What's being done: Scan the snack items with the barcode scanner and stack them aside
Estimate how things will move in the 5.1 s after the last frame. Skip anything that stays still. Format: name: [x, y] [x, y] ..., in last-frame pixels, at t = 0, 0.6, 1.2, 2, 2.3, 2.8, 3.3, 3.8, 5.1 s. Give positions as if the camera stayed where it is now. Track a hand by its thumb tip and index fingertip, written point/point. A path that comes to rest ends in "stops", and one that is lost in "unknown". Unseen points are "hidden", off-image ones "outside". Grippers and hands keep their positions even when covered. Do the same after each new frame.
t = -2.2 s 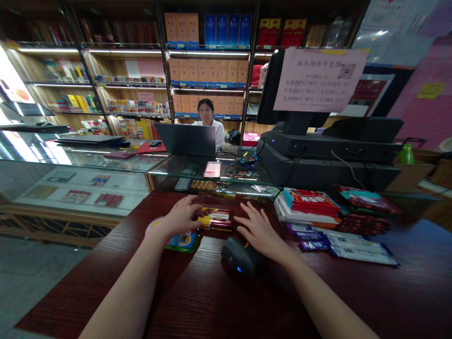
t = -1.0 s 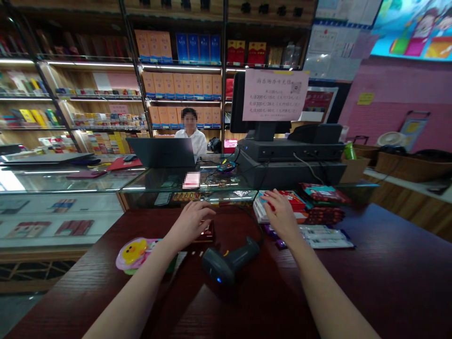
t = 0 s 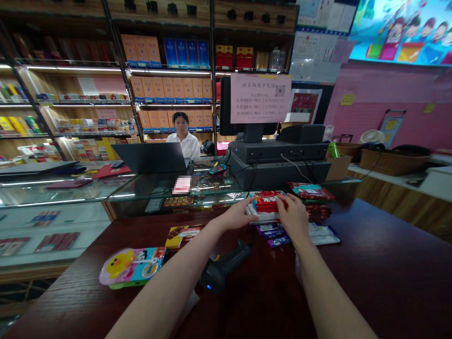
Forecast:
black barcode scanner: [223, 268] [223, 268] [223, 268] [223, 268] [223, 268] [223, 268] [223, 268] [223, 268] [217, 244]
red snack packet: [270, 202] [266, 202] [247, 201] [225, 204] [217, 212] [213, 220] [206, 224] [197, 221] [175, 212]
left hand: [257, 219]/[259, 198] [254, 217]/[258, 205] [232, 213]/[233, 202] [207, 203]/[210, 199] [198, 207]/[199, 195] [197, 229]/[199, 199] [187, 231]/[192, 207] [179, 231]/[182, 206] [159, 225]/[156, 201]
right hand: [280, 200]/[278, 197] [278, 200]/[275, 197] [261, 209]/[256, 202] [243, 209]/[237, 203] [235, 212]/[230, 206] [229, 214]/[225, 208] [222, 220]/[218, 213] [220, 221]/[216, 210] [223, 254]/[211, 237]

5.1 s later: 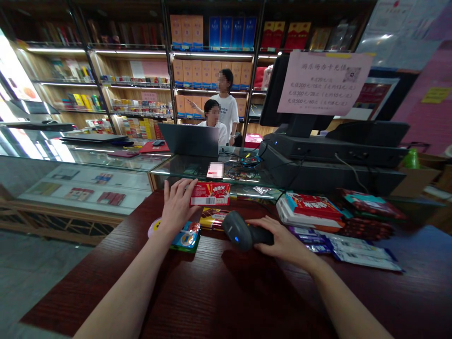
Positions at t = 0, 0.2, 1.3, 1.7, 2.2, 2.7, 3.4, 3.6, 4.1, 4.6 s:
black barcode scanner: [247, 233] [245, 228] [241, 238] [243, 257] stops
red snack packet: [210, 194] [209, 193] [209, 191] [208, 192] [213, 193] [233, 204] [238, 202] [230, 204] [219, 208] [212, 217]
left hand: [196, 203]/[197, 180] [197, 203]/[197, 180] [197, 202]/[196, 179] [196, 201]/[195, 179] [199, 203]/[199, 180] [215, 211]/[219, 188] [212, 207]/[217, 186] [207, 197]/[207, 185] [202, 203]/[200, 194] [194, 208]/[193, 202]
right hand: [257, 245]/[246, 225] [253, 240]/[245, 220] [250, 251]/[240, 226] [259, 271]/[242, 248] [256, 252]/[245, 232] [254, 211]/[250, 202] [256, 211]/[253, 206] [251, 214]/[248, 206] [244, 220]/[237, 204] [240, 222]/[231, 211]

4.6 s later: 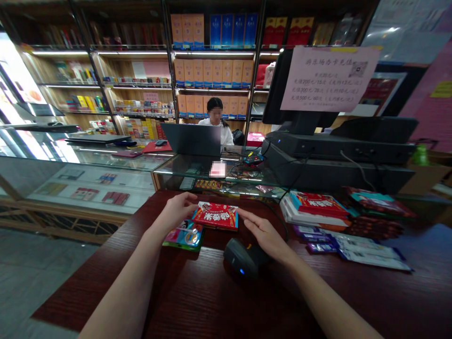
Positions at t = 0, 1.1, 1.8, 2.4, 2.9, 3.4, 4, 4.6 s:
red snack packet: [216, 216] [226, 217] stops
red snack packet: [317, 204] [317, 204] [317, 204] [317, 204] [310, 203] [308, 203] [296, 201] [281, 199]
left hand: [198, 207]/[197, 201] [197, 211]/[200, 204] [209, 200]/[213, 197] [247, 197]/[251, 196] [275, 202]/[280, 195] unknown
right hand: [244, 220]/[235, 210] [246, 221]/[236, 212] [271, 209]/[261, 200] [310, 200]/[298, 191] [334, 205]/[325, 196] [334, 205]/[330, 200] [328, 205]/[320, 198] [308, 206]/[305, 199]

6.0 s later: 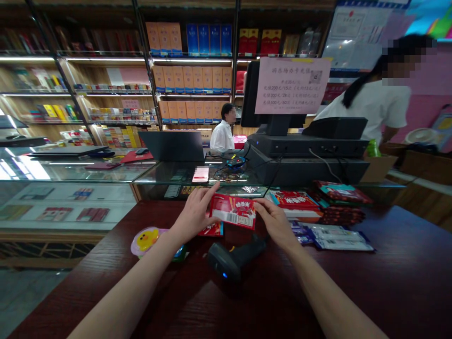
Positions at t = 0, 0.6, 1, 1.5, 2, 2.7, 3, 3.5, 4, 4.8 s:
black barcode scanner: [234, 260] [234, 260] [234, 260] [234, 260] [233, 255] [227, 235] [228, 235] [230, 260] stops
red snack packet: [233, 211] [220, 216] [203, 205] [195, 202] [193, 199] [197, 198] [196, 198] [195, 197] [201, 200] [211, 205]
left hand: [218, 217]/[218, 183] [203, 221]/[209, 195] [189, 215]/[192, 191] [182, 212]/[181, 189] [181, 211]/[178, 188] [183, 209]/[181, 188] [183, 210]/[180, 188] [184, 210]/[178, 188] [186, 211]/[184, 188] [192, 216]/[196, 189]
right hand: [255, 203]/[251, 204] [241, 208]/[237, 206] [243, 224]/[237, 208] [251, 265]/[231, 242] [245, 263]/[228, 243] [233, 249]/[226, 230] [234, 250]/[226, 230] [245, 273]/[229, 253] [242, 221]/[235, 212] [232, 214]/[227, 201]

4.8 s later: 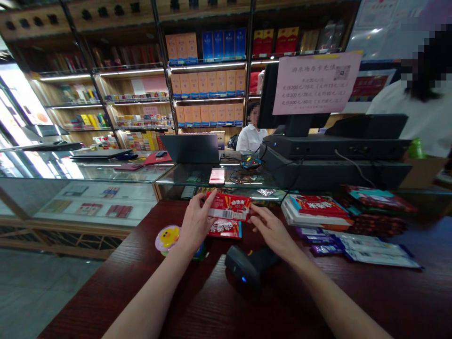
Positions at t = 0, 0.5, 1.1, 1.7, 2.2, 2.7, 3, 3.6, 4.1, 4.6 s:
red snack packet: [229, 206] [225, 205] [221, 215] [220, 223] [226, 224] stops
red snack packet: [318, 207] [318, 207] [318, 207] [318, 207] [318, 207] [318, 207] [318, 207] [318, 207] [318, 207] [309, 204]
left hand: [211, 216]/[215, 190] [199, 197]/[199, 192] [202, 213]/[199, 202] [200, 225]/[201, 205] [198, 226]/[201, 207] [199, 225]/[201, 208] [203, 218]/[202, 203] [218, 215]/[222, 199] [255, 215]/[261, 202] [289, 220]/[293, 200]
right hand: [251, 216]/[245, 203] [250, 219]/[244, 206] [249, 224]/[243, 211] [248, 228]/[244, 210] [248, 231]/[243, 212] [248, 231]/[243, 211] [253, 228]/[248, 207] [276, 214]/[270, 200] [307, 206]/[301, 198] [322, 206]/[318, 202]

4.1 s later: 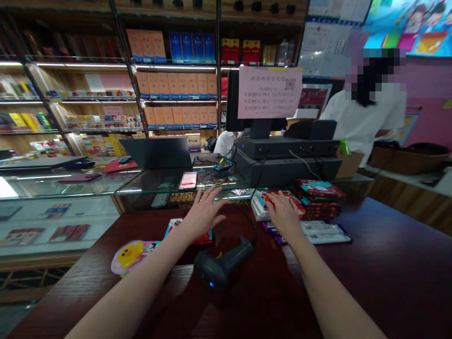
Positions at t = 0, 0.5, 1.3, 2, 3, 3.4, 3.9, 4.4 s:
red snack packet: [286, 200] [273, 200] [261, 202] [253, 199] [230, 201] [225, 210] [215, 220] [191, 210]
left hand: [223, 217]/[229, 203] [254, 217]/[257, 198] [254, 215]/[250, 192] [242, 213]/[240, 189] [216, 210]/[211, 179] [202, 216]/[212, 192] [190, 226]/[200, 202] [171, 222]/[170, 199]
right hand: [269, 202]/[265, 195] [281, 200]/[279, 197] [268, 202]/[264, 199] [275, 205]/[269, 193] [253, 201]/[250, 200] [245, 206]/[241, 205] [234, 213]/[230, 210] [231, 243]/[224, 234]

